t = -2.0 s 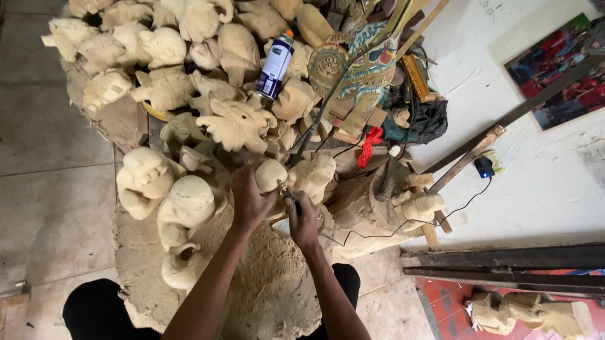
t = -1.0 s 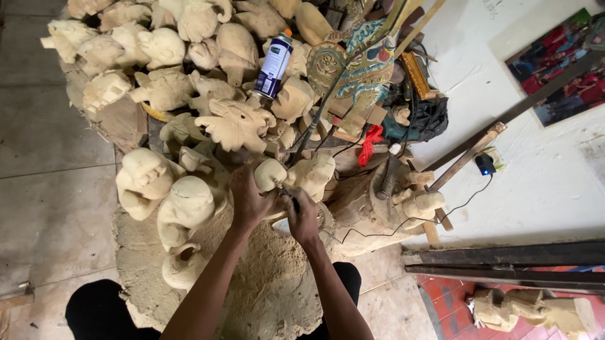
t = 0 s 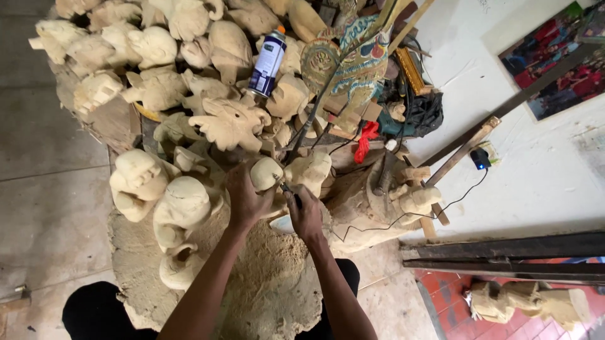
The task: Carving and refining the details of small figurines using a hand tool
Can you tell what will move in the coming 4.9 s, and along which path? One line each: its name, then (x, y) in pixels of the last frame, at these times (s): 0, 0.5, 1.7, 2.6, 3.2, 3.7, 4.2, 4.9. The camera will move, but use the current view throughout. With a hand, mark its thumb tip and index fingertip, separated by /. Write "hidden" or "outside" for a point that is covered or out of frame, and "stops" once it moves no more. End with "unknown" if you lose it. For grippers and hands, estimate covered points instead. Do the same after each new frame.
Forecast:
left hand: (277, 184)/(259, 164) (276, 192)/(263, 164) (279, 204)/(263, 160) (277, 188)/(267, 162) (270, 190)/(263, 162) (274, 182)/(266, 153) stops
right hand: (286, 192)/(286, 190) (280, 196)/(280, 194) (282, 194)/(281, 189) (282, 196)/(282, 196) (289, 188)/(290, 184) (285, 188)/(288, 181) (291, 183)/(292, 177) (290, 184)/(291, 177)

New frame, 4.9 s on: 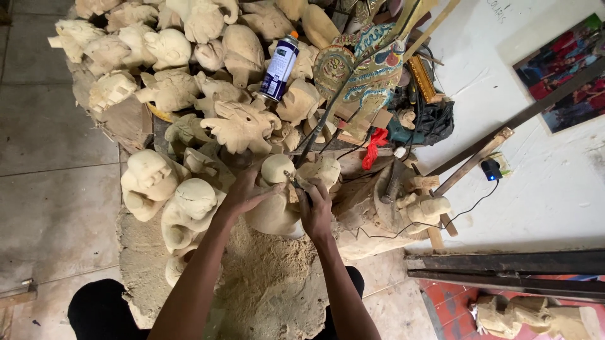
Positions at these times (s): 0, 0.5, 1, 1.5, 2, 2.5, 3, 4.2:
black corded rotary carving tool: (302, 192) (305, 191) (308, 191) (313, 186) stops
right hand: (297, 188)/(298, 181) (299, 186)/(300, 179) (301, 188)/(302, 181) (308, 180)/(310, 185) (304, 179)/(308, 186) (298, 184)/(299, 185) (300, 183)/(299, 179) (305, 179)/(302, 176)

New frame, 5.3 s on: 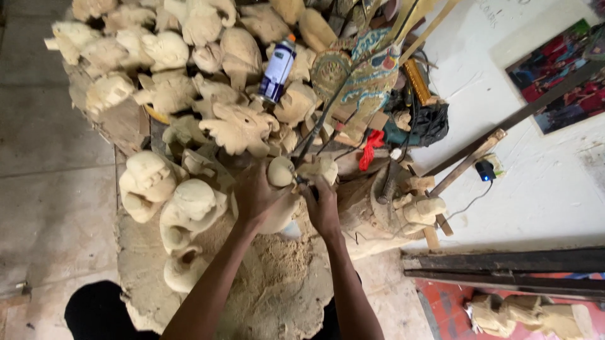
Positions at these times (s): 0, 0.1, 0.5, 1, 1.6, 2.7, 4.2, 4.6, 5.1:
left hand: (296, 181)/(273, 159) (298, 183)/(274, 159) (295, 196)/(277, 152) (296, 194)/(276, 154) (292, 200)/(275, 152) stops

